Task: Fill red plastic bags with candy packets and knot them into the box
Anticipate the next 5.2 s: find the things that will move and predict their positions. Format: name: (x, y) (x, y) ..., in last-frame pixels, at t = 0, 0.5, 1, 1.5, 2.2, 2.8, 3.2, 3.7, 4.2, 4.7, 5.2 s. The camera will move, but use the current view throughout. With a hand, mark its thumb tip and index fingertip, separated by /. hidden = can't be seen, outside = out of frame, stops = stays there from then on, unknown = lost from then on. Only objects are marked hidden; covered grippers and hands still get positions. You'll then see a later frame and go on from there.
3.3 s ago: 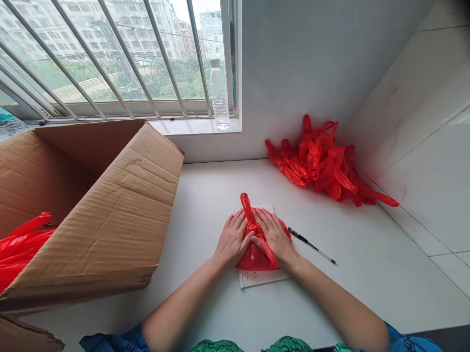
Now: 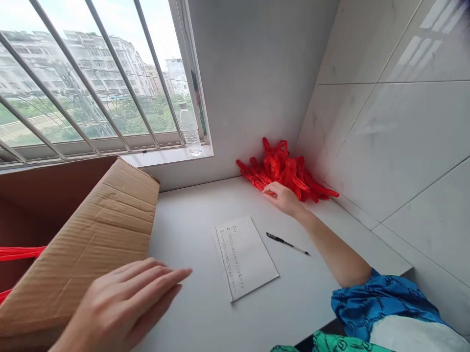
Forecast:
red plastic bag: hidden (279, 178) (284, 171) (234, 234) (228, 229) (230, 230) (234, 235) (233, 231) (231, 228) (234, 233) (232, 233)
right hand: (266, 194)/(264, 194) (266, 174)/(270, 170) (290, 152)/(283, 156) (240, 213)/(233, 209) (249, 224)/(252, 229) (247, 211)/(249, 215) (242, 224)/(238, 213) (247, 210)/(247, 214) (262, 194)/(259, 190) (241, 228)/(246, 237) (244, 235)/(245, 228)

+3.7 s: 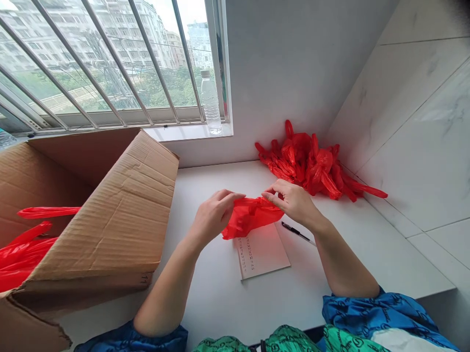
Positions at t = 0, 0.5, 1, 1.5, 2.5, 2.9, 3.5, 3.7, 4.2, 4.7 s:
red plastic bag: (250, 215) (250, 212) (251, 218) (250, 218) (251, 226) stops
red candy packet with round logo: hidden hidden hidden hidden (249, 214) (244, 209) (250, 208) (250, 206) (246, 199) (244, 206)
left hand: (232, 205)/(245, 198) (215, 200)/(221, 189) (232, 220)/(239, 235) (220, 219)/(223, 234) (244, 220)/(239, 222) (241, 218)/(239, 212) (249, 209)/(247, 208) (248, 205)/(245, 205) (251, 210)/(252, 194) (246, 204)/(243, 204)
right hand: (266, 195)/(265, 199) (285, 181)/(283, 176) (258, 213)/(262, 223) (259, 219)/(261, 213) (262, 223)/(260, 222) (266, 227)/(262, 218) (252, 207)/(249, 208) (255, 199)/(252, 206) (258, 192)/(254, 197) (250, 208)/(249, 206)

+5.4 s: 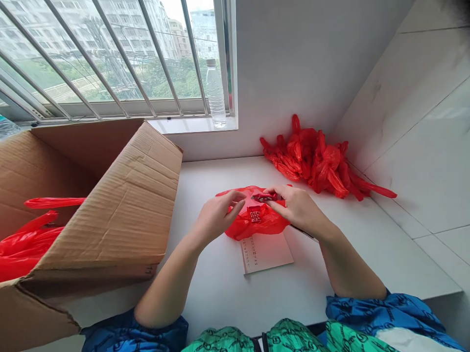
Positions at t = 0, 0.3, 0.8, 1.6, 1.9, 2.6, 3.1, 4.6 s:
red candy packet with white label: hidden hidden (252, 214) (262, 207) (246, 196) (254, 199) (253, 201) (248, 219)
left hand: (245, 203)/(247, 206) (238, 237)/(234, 243) (244, 226)/(241, 232) (256, 214)/(255, 211) (255, 202)/(251, 200) (251, 195)/(246, 204) (252, 197)/(248, 206) (240, 216)/(237, 219)
right hand: (267, 203)/(263, 201) (263, 213)/(261, 217) (265, 213)/(262, 215) (268, 201)/(262, 204) (262, 198)/(256, 192) (264, 197)/(263, 204) (264, 198)/(266, 207) (265, 210)/(269, 221)

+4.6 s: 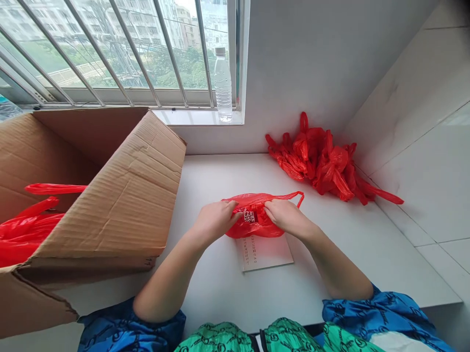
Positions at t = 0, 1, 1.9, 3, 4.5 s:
red plastic bag: (254, 218) (261, 213) (256, 206) (253, 229) (251, 224)
left hand: (242, 212)/(238, 215) (247, 231)/(231, 229) (215, 180)/(215, 167) (250, 199)/(246, 186) (245, 207)/(246, 205)
right hand: (267, 208)/(270, 219) (307, 189)/(308, 192) (319, 170)/(312, 167) (261, 187)/(249, 185) (263, 227)/(262, 193)

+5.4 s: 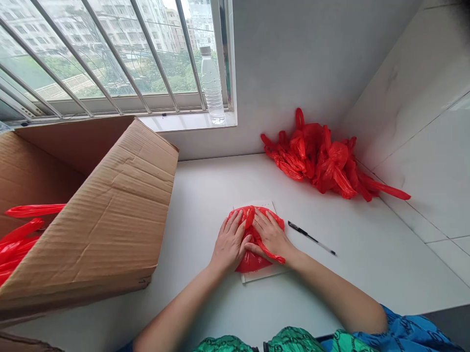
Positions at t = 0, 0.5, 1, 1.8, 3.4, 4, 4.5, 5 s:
red plastic bag: (253, 241) (254, 242) (254, 242) (255, 254) (19, 247) (33, 198) hidden hidden
red plastic bag: (308, 142) (308, 142) (308, 142) (308, 142) (308, 142) (308, 142) (310, 144) (283, 171)
left hand: (248, 235)/(249, 222) (248, 236)/(249, 224) (248, 235)/(250, 224) (246, 237)/(252, 231) (68, 204)/(63, 205) unknown
right hand: (245, 245)/(246, 216) (245, 245)/(245, 217) (245, 244)/(245, 216) (256, 240)/(251, 229) unknown

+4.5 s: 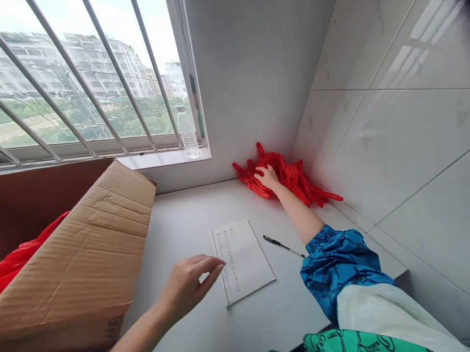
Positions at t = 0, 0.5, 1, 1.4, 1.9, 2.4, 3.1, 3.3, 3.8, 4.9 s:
red plastic bag: (270, 170) (249, 193) (242, 263) (233, 232) (199, 224) (224, 222) (223, 233) (221, 225) (220, 229) (215, 235)
white notepad: (243, 259) (243, 259) (243, 259) (243, 259) (237, 260) (221, 239) stops
left hand: (218, 275)/(226, 270) (241, 285)/(244, 264) (224, 245)/(230, 233) (223, 232)/(224, 241) (186, 228)/(193, 233) (213, 215)/(215, 224) (216, 228)/(219, 229) (202, 222)/(206, 218) (219, 224)/(221, 221) (197, 231)/(197, 245)
right hand: (256, 173)/(258, 170) (257, 181)/(256, 179) (251, 231)/(245, 235) (246, 215)/(243, 211) (236, 301)/(228, 259) (239, 230)/(243, 236) (231, 223)/(232, 225) (246, 212)/(246, 216) (228, 221)/(226, 214) (226, 236)/(238, 242)

